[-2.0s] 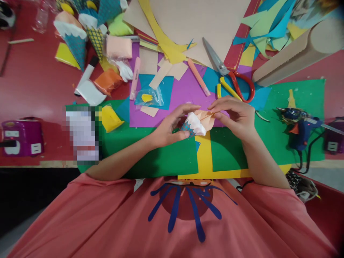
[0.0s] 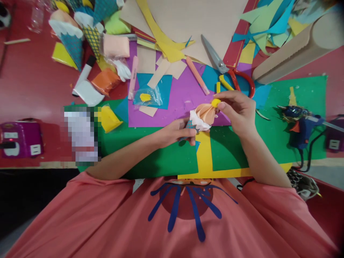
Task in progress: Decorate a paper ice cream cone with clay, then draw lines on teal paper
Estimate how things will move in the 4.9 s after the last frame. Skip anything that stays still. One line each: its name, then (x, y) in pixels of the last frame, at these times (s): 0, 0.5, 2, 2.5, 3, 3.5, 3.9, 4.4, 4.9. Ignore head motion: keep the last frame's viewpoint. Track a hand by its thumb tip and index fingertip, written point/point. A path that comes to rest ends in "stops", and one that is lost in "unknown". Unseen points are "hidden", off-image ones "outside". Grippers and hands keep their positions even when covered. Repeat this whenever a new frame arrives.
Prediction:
teal paper ice cream cone with clay topping: (199, 120) (192, 111) outside stops
teal fan-shaped paper: (158, 90) (158, 90) (158, 90) (160, 91) (155, 85) (182, 107) (176, 112) stops
small clear bag of yellow clay: (146, 97) (146, 97) (146, 97) (136, 95) (125, 93) (154, 103) stops
small clear bag of white clay: (123, 69) (123, 69) (123, 69) (123, 69) (123, 69) (123, 69) (121, 69) (191, 102) (194, 115)
left hand: (199, 130)/(201, 128) (199, 119)/(195, 123) (50, 2)/outside (166, 109)/(167, 91) (170, 105)/(166, 90) (184, 119)/(188, 112) (131, 65)/(119, 55) (188, 111)/(192, 99) (196, 121)/(198, 111)
right hand: (216, 104)/(211, 98) (210, 108)/(206, 94) (213, 104)/(214, 106) (212, 103)/(209, 109) (208, 112)/(208, 114) (216, 102)/(233, 117) (211, 104)/(207, 105) (208, 103)/(206, 114) (204, 115)/(205, 121)

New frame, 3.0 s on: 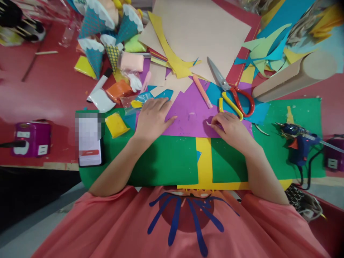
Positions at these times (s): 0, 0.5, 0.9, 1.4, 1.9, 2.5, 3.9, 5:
teal fan-shaped paper: (163, 97) (186, 119) (181, 123) stops
small clear bag of yellow clay: (137, 104) (162, 114) stops
small clear bag of white clay: (134, 82) (134, 82) (134, 81) (196, 115) (198, 127) (195, 121) (195, 118) (136, 82)
long peach paper piece: (171, 87) (171, 87) (171, 87) (171, 87) (171, 87) (171, 87) (171, 87) (180, 93)
left hand: (175, 115)/(173, 101) (187, 129)/(191, 123) (143, 78)/(134, 69) (191, 122)/(196, 112) (199, 132)/(201, 122) (197, 127)/(197, 117) (196, 123)/(195, 113) (171, 104)/(182, 96)
right hand: (211, 124)/(210, 126) (219, 117)/(234, 131) (214, 118)/(210, 118) (211, 117)/(209, 126) (206, 127)/(207, 132) (209, 119)/(217, 117) (205, 131)/(209, 124) (196, 134)/(191, 119)

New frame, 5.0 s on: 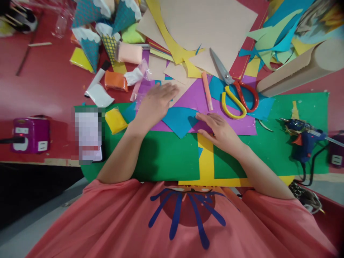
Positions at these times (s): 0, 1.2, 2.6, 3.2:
teal fan-shaped paper: (181, 120) (181, 120) (235, 120) (184, 130)
long peach paper piece: (181, 87) (168, 103) stops
left hand: (171, 99)/(183, 91) (179, 125)/(177, 102) (186, 147)/(180, 120) (197, 148)/(200, 124)
right hand: (198, 130)/(192, 114) (207, 119)/(205, 121) (264, 118)/(260, 126) (206, 139)/(203, 137)

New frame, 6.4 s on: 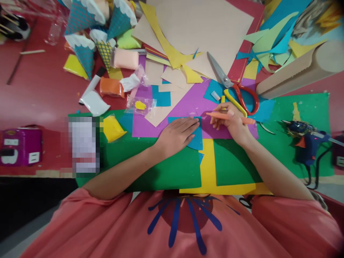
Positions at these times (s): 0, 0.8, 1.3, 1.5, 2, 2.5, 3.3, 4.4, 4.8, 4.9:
orange marker: (231, 118) (223, 143) (238, 121) (227, 119) (224, 119) (223, 120) (223, 120) (223, 121) (227, 120) (227, 120)
right hand: (227, 106)/(213, 112) (224, 139)/(196, 134) (228, 117)/(217, 119) (214, 116)/(212, 118) (211, 117)/(210, 118) (210, 117)/(209, 119) (210, 118)/(208, 118) (210, 118)/(209, 121) (211, 118)/(212, 123) (212, 117)/(213, 122)

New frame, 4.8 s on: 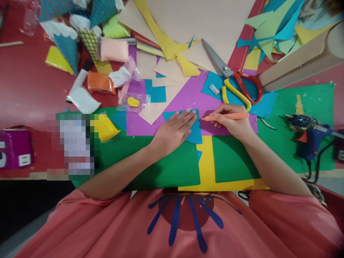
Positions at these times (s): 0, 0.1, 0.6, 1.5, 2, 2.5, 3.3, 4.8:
teal fan-shaped paper: (188, 125) (188, 124) (187, 121) (187, 121) (187, 119) (186, 119) (185, 116) (184, 115)
orange marker: (226, 116) (226, 116) (221, 119) (221, 119) (226, 116) (221, 118) (222, 120) (222, 123)
left hand: (189, 130)/(198, 117) (188, 129)/(197, 116) (188, 127)/(193, 113) (189, 127)/(193, 113) (190, 130)/(191, 110) (191, 130)/(191, 110) (190, 128)/(188, 107) (191, 129)/(188, 106)
right hand: (209, 114)/(211, 119) (211, 113)/(211, 118) (207, 115)/(207, 119) (208, 116)/(208, 120) (212, 113)/(212, 117) (207, 115)/(207, 120) (208, 116)/(208, 122) (207, 120)/(205, 125)

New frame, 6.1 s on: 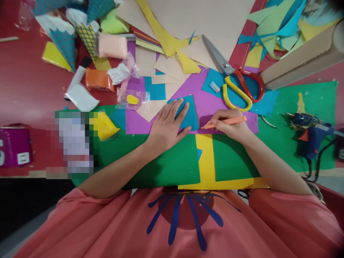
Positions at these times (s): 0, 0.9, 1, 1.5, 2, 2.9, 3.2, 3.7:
teal fan-shaped paper: (184, 113) (192, 126) (192, 126) (192, 126) (193, 126) (192, 123) (192, 123) (191, 117)
orange marker: (224, 123) (228, 112) (228, 112) (228, 112) (227, 113) (225, 114) (226, 115) (228, 113)
left hand: (191, 128)/(188, 104) (195, 138)/(200, 121) (196, 138)/(200, 121) (196, 138)/(200, 121) (196, 138)/(200, 121) (194, 134)/(198, 117) (194, 133)/(198, 117) (189, 129)/(196, 116)
right hand: (209, 120)/(209, 127) (217, 106)/(210, 110) (217, 107)/(210, 110) (216, 106)/(211, 112) (215, 109)/(211, 115) (212, 109)/(208, 115) (213, 111)/(211, 120) (211, 110)/(208, 113)

